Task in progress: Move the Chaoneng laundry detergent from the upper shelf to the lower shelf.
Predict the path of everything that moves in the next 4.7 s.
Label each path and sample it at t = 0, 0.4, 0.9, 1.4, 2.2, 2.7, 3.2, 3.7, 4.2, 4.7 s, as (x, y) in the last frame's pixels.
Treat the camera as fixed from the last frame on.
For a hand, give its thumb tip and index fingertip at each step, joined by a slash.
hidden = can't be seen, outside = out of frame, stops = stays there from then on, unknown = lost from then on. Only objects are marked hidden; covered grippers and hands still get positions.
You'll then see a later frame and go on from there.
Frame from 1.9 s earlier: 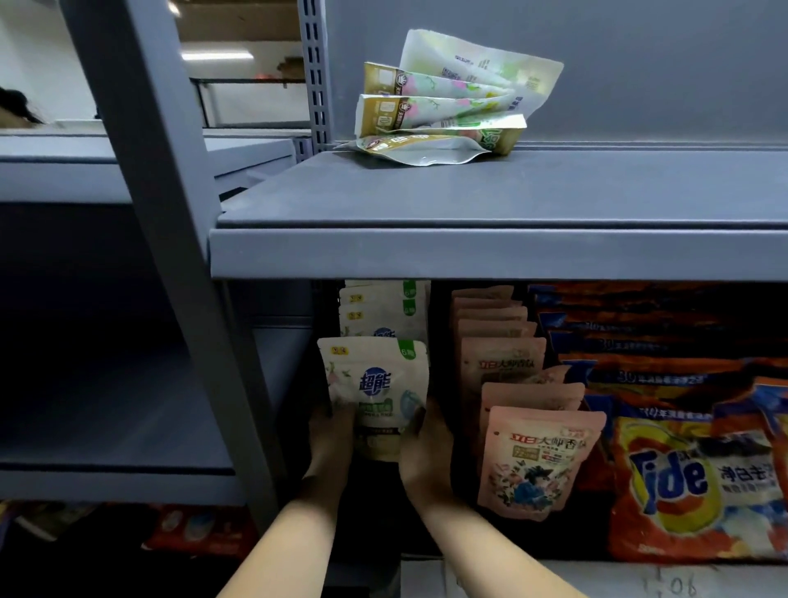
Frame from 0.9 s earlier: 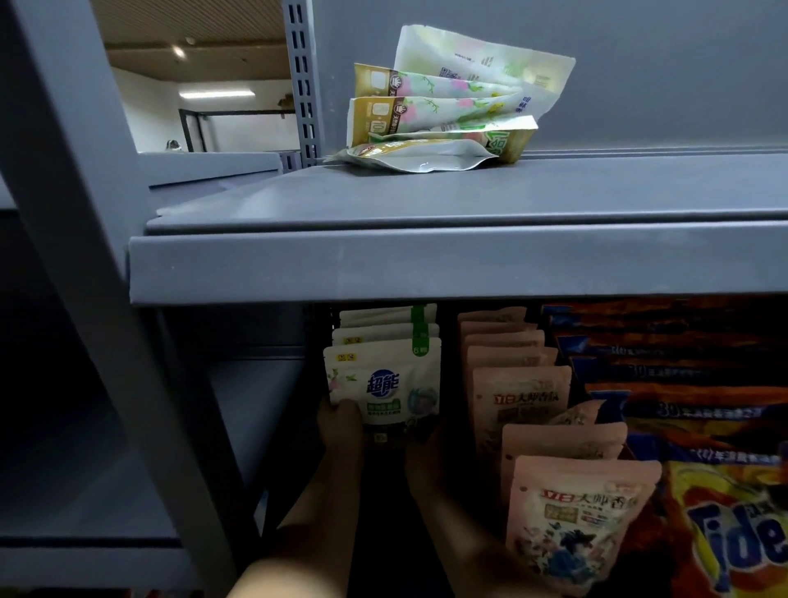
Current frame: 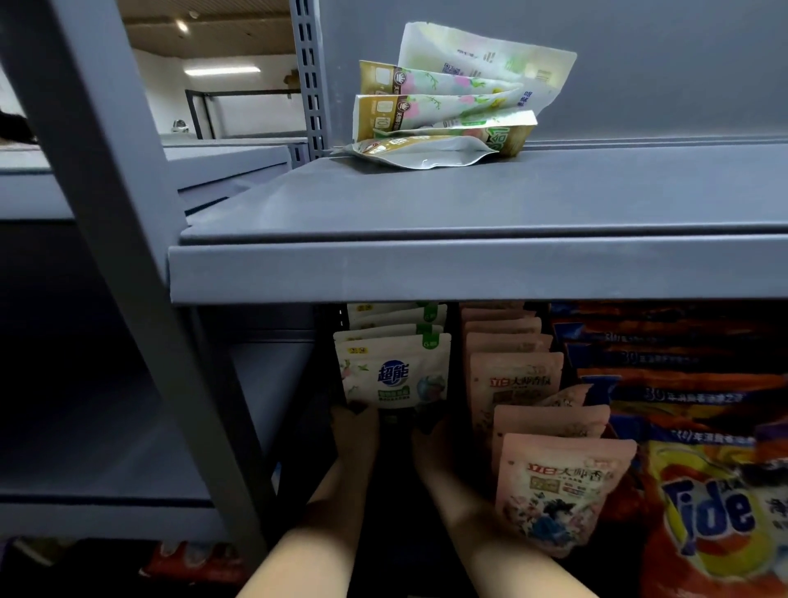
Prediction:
white Chaoneng detergent pouch: (393, 376) (395, 377) (411, 377) stops
white Chaoneng detergent pouch: (489, 62) (489, 62) (489, 62) (489, 62) (493, 57) (499, 76) (542, 51) (574, 39) (652, 25) outside
white Chaoneng detergent pouch: (433, 81) (433, 81) (433, 81) (433, 81) (461, 82) (451, 86) (472, 71) (466, 76) (498, 11) outside
left hand: (378, 412)/(357, 403) (366, 415)/(363, 410) (435, 349)/(442, 322) (421, 44)/(406, 46) (456, 51)/(432, 91) (441, 80)/(392, 65) (449, 91)/(445, 105) (455, 67)/(463, 114) outside outside
right hand: (416, 413)/(436, 402) (424, 438)/(439, 400) (551, 391)/(534, 354) (627, 62)/(610, 52) (566, 60)/(556, 33) (550, 99)/(518, 111) (598, 83)/(581, 100) (610, 80)/(612, 98) (731, 45)/(731, 52) outside

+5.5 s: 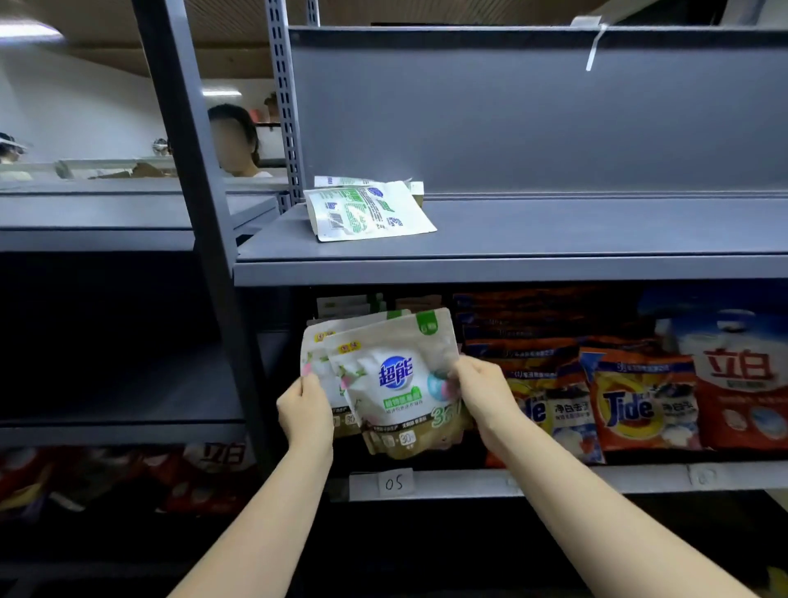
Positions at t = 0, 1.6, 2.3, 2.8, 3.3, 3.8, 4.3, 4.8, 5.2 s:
white Chaoneng detergent pouch: (400, 383) (346, 384) (348, 373) stops
white Chaoneng detergent pouch: (327, 374) (344, 345) (345, 335) stops
white Chaoneng detergent pouch: (367, 211) (367, 211) (367, 211) (367, 211) (367, 211) (367, 211) (368, 207) (323, 139) (311, 133)
left hand: (310, 380)/(312, 398) (313, 389)/(322, 385) (342, 402)/(319, 384) (344, 410)/(314, 407) (339, 400)/(319, 385) (347, 234)/(341, 226) (399, 230)/(379, 207) (315, 158)/(308, 163) (292, 153)/(286, 157)
right hand: (452, 375)/(447, 387) (373, 403)/(368, 399) (365, 380)/(375, 374) (360, 417)/(383, 397) (372, 411)/(381, 387) (413, 250)/(406, 254) (441, 197)/(432, 204) (419, 186)/(415, 189) (402, 182)/(398, 163)

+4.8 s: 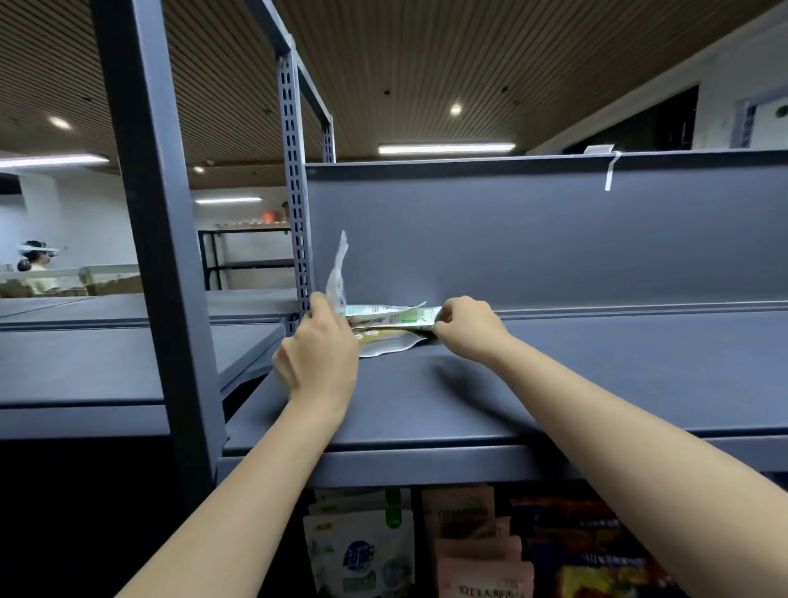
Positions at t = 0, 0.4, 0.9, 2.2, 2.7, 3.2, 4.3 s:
white Chaoneng detergent pouch: (337, 286) (325, 282) (318, 272) (334, 302) (298, 311) (292, 485) (360, 573)
white Chaoneng detergent pouch: (392, 313) (379, 313) (384, 287) (417, 316) (463, 293) (518, 463) outside
left hand: (328, 309)/(319, 312) (301, 307)/(294, 307) (296, 294)/(294, 292) (311, 319)/(313, 322) (256, 364)/(273, 348) (218, 568)/(208, 513) (324, 578)/(333, 582)
right hand: (447, 326)/(441, 327) (424, 315)/(418, 292) (402, 251)/(405, 254) (437, 328)/(437, 321) (487, 321)/(489, 301) (567, 489)/(565, 483) outside

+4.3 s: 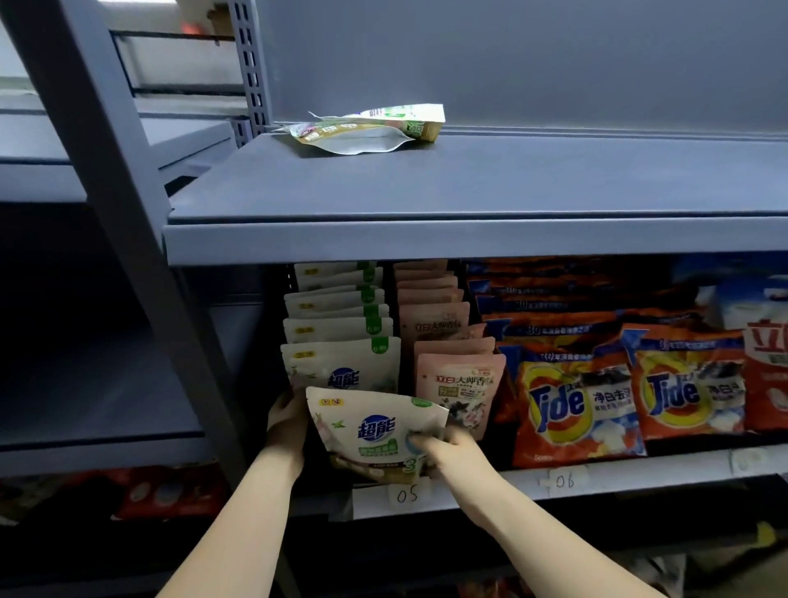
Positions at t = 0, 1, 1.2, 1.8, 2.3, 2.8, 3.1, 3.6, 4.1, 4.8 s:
white Chaoneng detergent pouch: (342, 372) (337, 338) stops
white Chaoneng detergent pouch: (376, 434) (342, 390) (342, 387) (341, 391) (344, 380) stops
white Chaoneng detergent pouch: (348, 136) (348, 136) (348, 136) (348, 136) (348, 136) (348, 136) (363, 138) (362, 157) (351, 114) (341, 79)
white Chaoneng detergent pouch: (404, 118) (404, 118) (404, 118) (404, 118) (404, 118) (404, 118) (390, 112) (372, 129) (392, 102) (462, 86)
left hand: (307, 378)/(315, 382) (336, 427)/(312, 404) (333, 426)/(308, 410) (334, 440)/(306, 435) (366, 360)/(338, 335) (347, 122)/(324, 124) (310, 116)/(304, 127) (314, 116)/(302, 117) (330, 104)/(327, 83) (292, 71)/(306, 71)
right hand: (408, 439)/(403, 422) (364, 422)/(378, 398) (363, 425)/(381, 401) (377, 454)/(381, 429) (426, 387)/(420, 350) (482, 146)/(465, 141) (450, 115)/(441, 115) (423, 132)/(401, 91) (435, 123)/(423, 102) (520, 83)/(507, 103)

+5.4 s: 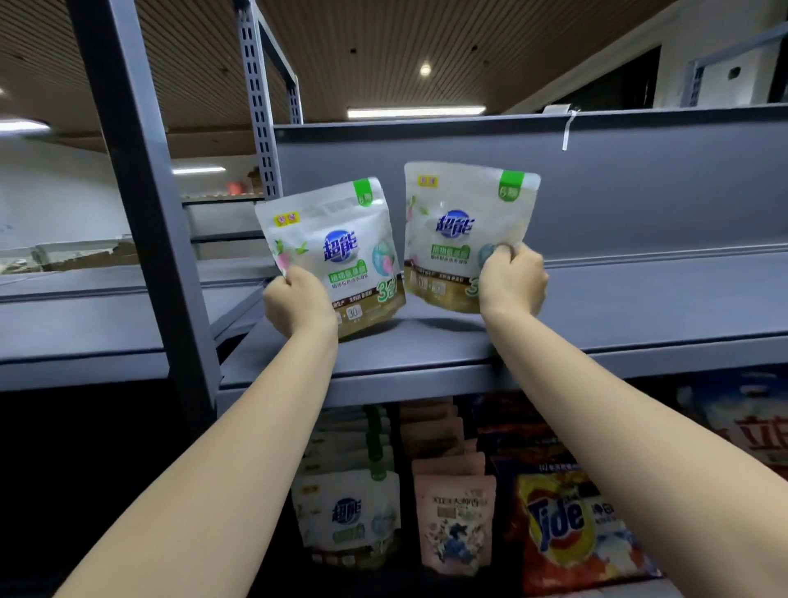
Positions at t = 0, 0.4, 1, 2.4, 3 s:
white Chaoneng detergent pouch: (337, 256) (326, 297) (340, 531) (351, 495) (348, 484)
white Chaoneng detergent pouch: (463, 237) (520, 263) (486, 460) (368, 558) (361, 545)
left hand: (291, 283)/(306, 291) (250, 321)/(281, 344) (285, 565)/(290, 584) (299, 559)/(289, 560) (331, 575)/(319, 547)
right hand: (510, 247)/(492, 248) (590, 294)/(571, 316) (552, 473)/(529, 485) (401, 559)/(394, 544) (379, 581)/(389, 549)

